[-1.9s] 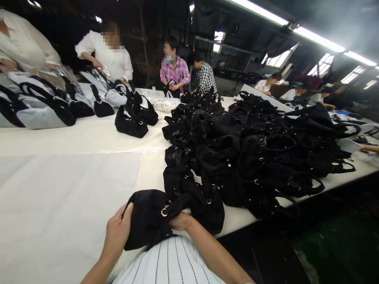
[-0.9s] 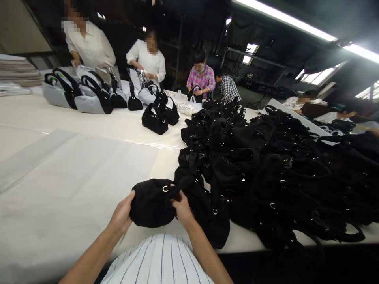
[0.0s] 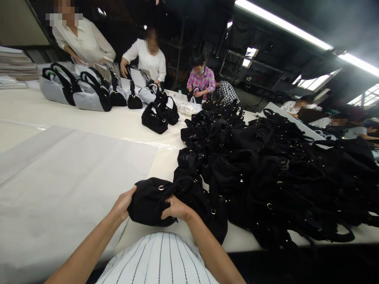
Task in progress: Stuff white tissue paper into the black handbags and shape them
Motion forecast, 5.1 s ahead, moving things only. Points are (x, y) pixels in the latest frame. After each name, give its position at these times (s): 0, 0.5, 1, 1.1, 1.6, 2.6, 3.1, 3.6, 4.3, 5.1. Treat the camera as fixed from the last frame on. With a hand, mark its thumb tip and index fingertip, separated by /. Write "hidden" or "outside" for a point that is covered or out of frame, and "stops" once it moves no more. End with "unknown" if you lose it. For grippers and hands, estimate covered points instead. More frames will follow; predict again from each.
black handbag with gold rings: (152, 202) (150, 202) (149, 205) (148, 205) (136, 209) (140, 208) (146, 212) (151, 203) (155, 203) (161, 200)
left hand: (137, 188)/(142, 189) (143, 180)/(146, 184) (147, 179)/(149, 186) (143, 181)/(146, 186) (109, 206)/(110, 202) (137, 200)/(133, 192) (148, 204)/(145, 200) unknown
right hand: (161, 218)/(158, 208) (157, 210)/(155, 209) (159, 213)/(157, 206) (157, 215)/(153, 212) (166, 213)/(160, 208) (153, 205)/(166, 192) (157, 220)/(162, 222) (163, 196)/(166, 194) (159, 195)/(167, 192) (179, 194)/(176, 188)

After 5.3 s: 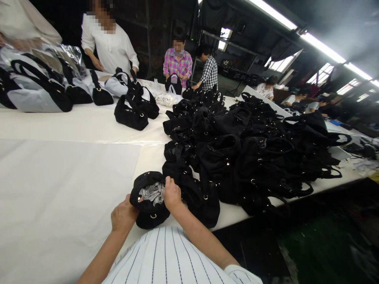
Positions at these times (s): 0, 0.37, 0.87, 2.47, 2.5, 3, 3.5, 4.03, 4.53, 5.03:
left hand: (139, 200)/(135, 202) (143, 204)/(147, 203) unknown
right hand: (169, 187)/(166, 183) (162, 195)/(157, 193) (154, 197)/(151, 201) (157, 197)/(160, 193) (156, 196)/(160, 193) (152, 196)/(155, 194) (152, 198)/(154, 196) (154, 198)/(155, 195) (151, 194)/(152, 192) (151, 193)/(152, 191)

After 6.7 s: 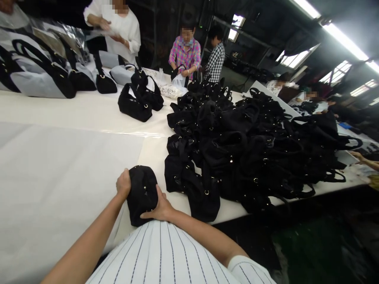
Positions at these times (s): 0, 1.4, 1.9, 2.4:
black handbag with gold rings: (142, 195) (141, 198) (94, 232) (130, 206)
right hand: (145, 220)/(160, 185) (169, 188)/(165, 184) (153, 196)/(150, 173) (154, 189)/(157, 172)

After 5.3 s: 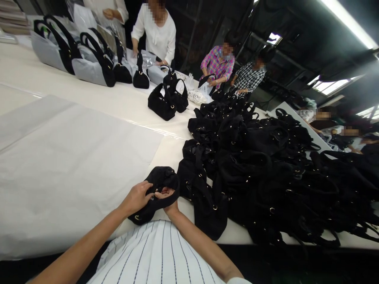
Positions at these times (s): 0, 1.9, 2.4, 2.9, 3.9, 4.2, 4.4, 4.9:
black handbag with gold rings: (155, 193) (160, 188) (161, 187) (162, 186) (158, 189) (159, 189) (161, 188) (158, 190)
left hand: (152, 192)/(154, 188) (144, 168)/(146, 166) (148, 165)/(150, 164) (159, 186)/(151, 184) (159, 182)/(151, 178) (156, 181)/(151, 179) (156, 183)/(155, 182) (157, 187)/(158, 184)
right hand: (156, 193)/(162, 191) (179, 170)/(177, 166) (173, 168)/(172, 165) (168, 184)/(167, 181) (166, 187)/(167, 190) (163, 186)/(164, 187) (162, 185)/(163, 187) unknown

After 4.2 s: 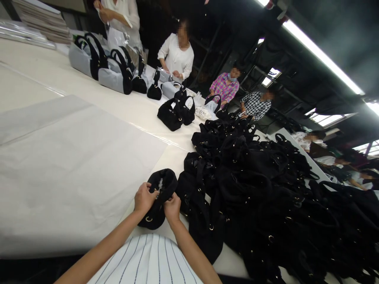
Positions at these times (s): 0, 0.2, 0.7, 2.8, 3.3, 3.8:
black handbag with gold rings: (158, 198) (160, 198) (158, 199) (154, 198) (144, 194) (133, 190)
left hand: (157, 190)/(152, 187) (156, 192)/(155, 191) (157, 196)/(158, 192) (144, 171)/(148, 170) unknown

